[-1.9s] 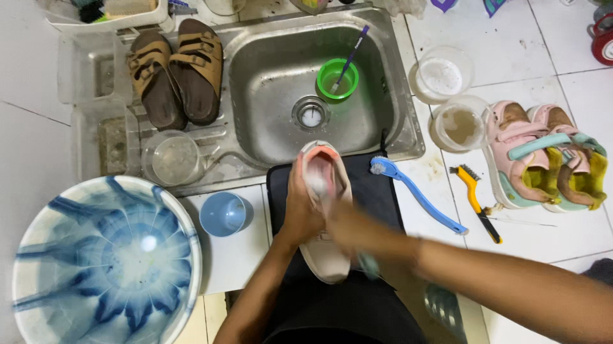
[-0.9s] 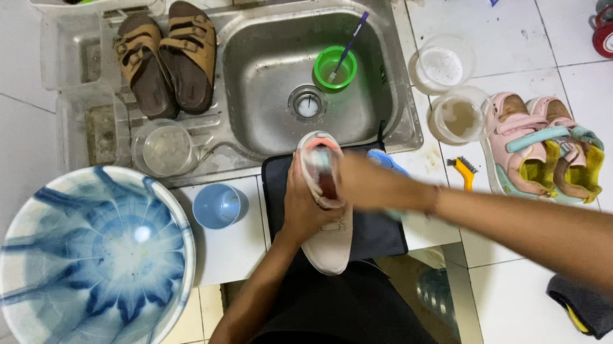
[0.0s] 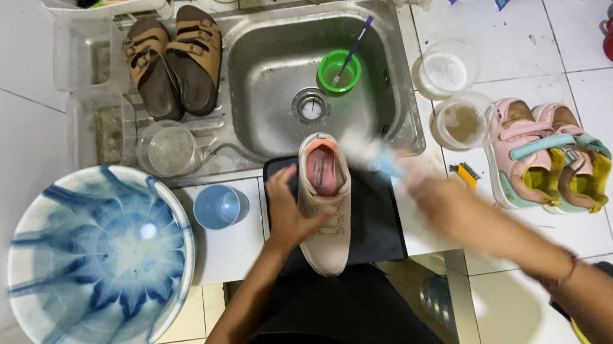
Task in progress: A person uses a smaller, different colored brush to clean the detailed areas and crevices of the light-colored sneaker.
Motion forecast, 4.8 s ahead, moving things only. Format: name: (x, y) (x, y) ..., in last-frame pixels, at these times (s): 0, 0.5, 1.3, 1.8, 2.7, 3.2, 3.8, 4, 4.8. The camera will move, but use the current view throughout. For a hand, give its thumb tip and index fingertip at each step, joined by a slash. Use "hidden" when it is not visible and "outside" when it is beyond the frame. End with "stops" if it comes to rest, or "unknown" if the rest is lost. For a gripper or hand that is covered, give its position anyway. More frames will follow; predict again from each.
beige sneaker with coral lining: (325, 204) (323, 206) (318, 206) (316, 206) (317, 204) (316, 198) (318, 194) (322, 197) (322, 197)
teal brush with white bristle head: (402, 172) (385, 137) (305, 145) (287, 146) (276, 147) (328, 91) (332, 208) (336, 226) (332, 220)
left hand: (333, 209)/(295, 173) (308, 200)/(305, 204) (310, 211)/(313, 204) (305, 207)/(312, 200) (307, 210)/(313, 200) (306, 197)/(307, 204) (295, 173)/(301, 190) (302, 176)/(309, 191) (304, 171)/(310, 187)
right hand: (420, 208)/(404, 194) (341, 147)/(368, 143) (278, 159)/(305, 156) (270, 170)/(291, 159) (272, 173)/(280, 161) (315, 72)/(336, 77) (319, 204)/(317, 184) (324, 235)/(325, 190) (327, 232)/(322, 203)

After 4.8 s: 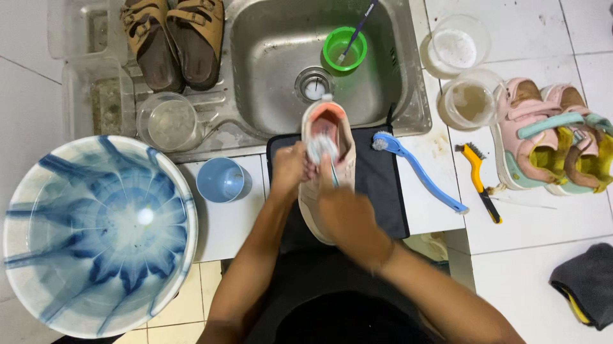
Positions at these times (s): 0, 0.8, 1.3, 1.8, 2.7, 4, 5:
teal brush with white bristle head: (338, 193) (347, 206) (376, 217) (341, 190) (439, 203) (362, 165) (341, 173)
left hand: (308, 145)/(314, 162) (313, 125)/(310, 142) (312, 127)/(300, 146) (305, 148)/(312, 164) (309, 116)/(306, 108) (365, 201)/(352, 173) (350, 193)/(340, 182)
right hand: (332, 204)/(328, 175) (343, 216)/(330, 176) (363, 201)/(375, 229) (332, 184)/(333, 158) (431, 201)/(456, 157) (355, 160)/(348, 144) (339, 189)/(336, 162)

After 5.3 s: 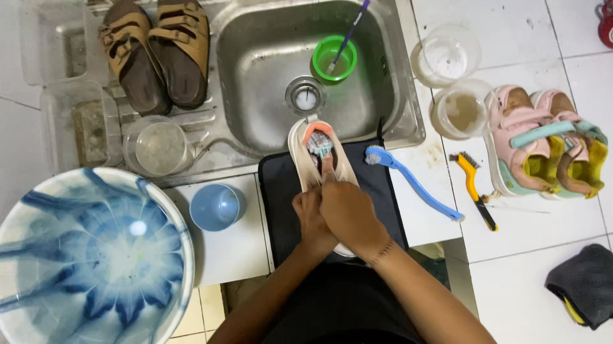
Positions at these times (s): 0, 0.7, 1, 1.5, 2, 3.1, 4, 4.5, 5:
beige sneaker with coral lining: (325, 185) (322, 183) (323, 185) (331, 189) (332, 186) (331, 184) (335, 190) (341, 189) (336, 187)
teal brush with white bristle head: (335, 183) (343, 189) (344, 190) (361, 173) (344, 184) (344, 184) (355, 205) (373, 201) (353, 183)
left hand: (351, 211)/(337, 206) (347, 202)/(337, 206) (355, 211)/(340, 203) (311, 131)/(287, 114) (309, 136)/(306, 115) (306, 136)/(298, 117) (310, 146)/(306, 122) (314, 144)/(307, 118) (307, 135)/(303, 116)
right hand: (331, 200)/(329, 168) (347, 202)/(335, 169) (352, 196)/(330, 170) (370, 193)/(353, 158) (352, 208)/(343, 178) (341, 188)/(333, 168) (354, 211)/(343, 191) (368, 205)/(354, 192) (346, 186)/(337, 162)

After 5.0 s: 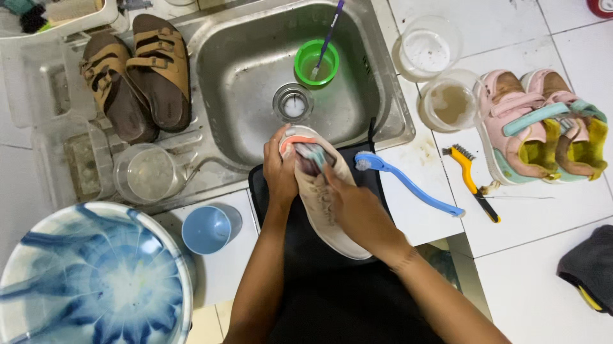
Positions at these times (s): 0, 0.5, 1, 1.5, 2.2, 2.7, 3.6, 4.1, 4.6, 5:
beige sneaker with coral lining: (327, 193) (332, 187) (327, 193) (326, 193) (328, 196) (332, 201) (343, 199) (324, 200) (324, 192) (324, 194)
teal brush with white bristle head: (341, 189) (348, 163) (349, 203) (350, 203) (354, 206) (360, 182) (394, 199) (502, 85) (481, 43) (413, 154)
left hand: (291, 144)/(285, 124) (289, 145)/(285, 122) (292, 147)/(292, 122) (294, 148)/(290, 124) (293, 151)/(291, 127) (297, 155)/(297, 130) (300, 151)/(328, 144) (288, 135)/(313, 134) (291, 136)/(312, 136) (290, 138)/(303, 135)
right hand: (333, 193)/(323, 169) (336, 165)/(329, 165) (347, 212)/(338, 198) (336, 209)/(331, 182) (342, 219)/(334, 190) (349, 185)/(353, 189) (397, 193)/(378, 180) (465, 67)/(468, 48) (425, 44)/(425, 33) (375, 153)/(352, 149)

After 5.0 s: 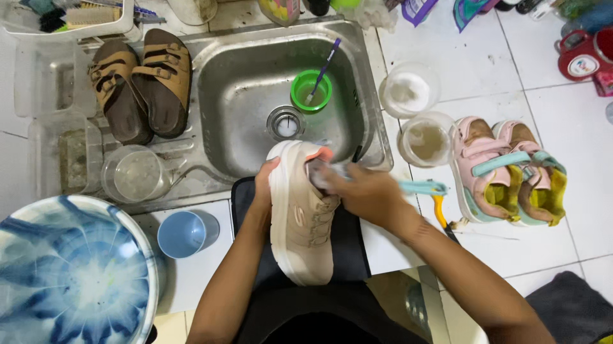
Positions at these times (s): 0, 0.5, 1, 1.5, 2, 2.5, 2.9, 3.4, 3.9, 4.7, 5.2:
beige sneaker with coral lining: (303, 212) (306, 217) (300, 220) (298, 223) (296, 219) (297, 223) (301, 223) (301, 228) (300, 222) (312, 177) (285, 186)
teal brush with white bristle head: (383, 183) (364, 180) (402, 191) (373, 194) (358, 178) (368, 188) (373, 169) (372, 187) (396, 198) (423, 204) (400, 224)
left hand: (276, 156)/(290, 155) (279, 154)/(297, 149) (283, 152)/(302, 147) (277, 166)/(303, 145) (298, 153)/(303, 135) (277, 166)/(288, 165) (274, 172)/(280, 176) (283, 157)/(299, 159) (258, 173)/(289, 156) (231, 190)/(233, 157) (264, 231)/(231, 187)
right hand: (350, 178)/(329, 172) (329, 180)/(317, 172) (373, 195)/(339, 179) (385, 208)/(370, 195) (367, 153)/(355, 180) (373, 162)/(365, 192) (390, 156)/(377, 177) (388, 167)/(379, 191) (423, 177)/(420, 197) (418, 181)/(402, 202) (382, 220)/(383, 206)

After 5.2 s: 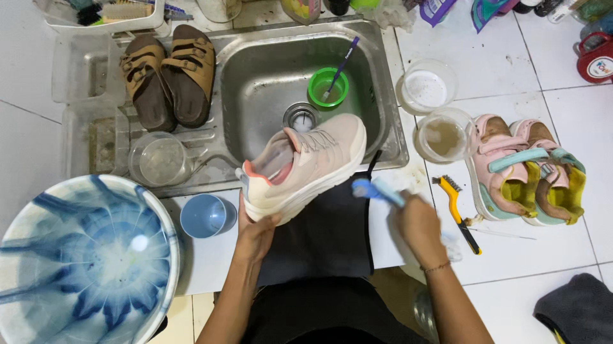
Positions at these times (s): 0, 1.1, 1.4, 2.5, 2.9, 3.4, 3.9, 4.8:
beige sneaker with coral lining: (304, 169) (292, 175) (288, 172) (309, 186) (311, 181) (311, 180) (310, 173) (310, 175)
teal brush with white bristle head: (414, 216) (394, 211) stops
blue curved small-head brush: (385, 199) (385, 199) (408, 192) (463, 104) (410, 198) (326, 233) (361, 231) (371, 246)
left hand: (283, 211)/(252, 169) (287, 219)/(251, 200) (282, 221)/(247, 203) (292, 194)/(284, 170) (296, 191)/(284, 170) (296, 192)/(292, 175) (289, 185)/(296, 175) (287, 184)/(279, 187)
right hand: (396, 211)/(398, 198) (360, 220)/(372, 197) (384, 186)/(387, 174) (484, 122)/(485, 112) (476, 234)/(461, 201) (335, 244)/(334, 219) (342, 239)/(337, 211) (382, 247)/(378, 241)

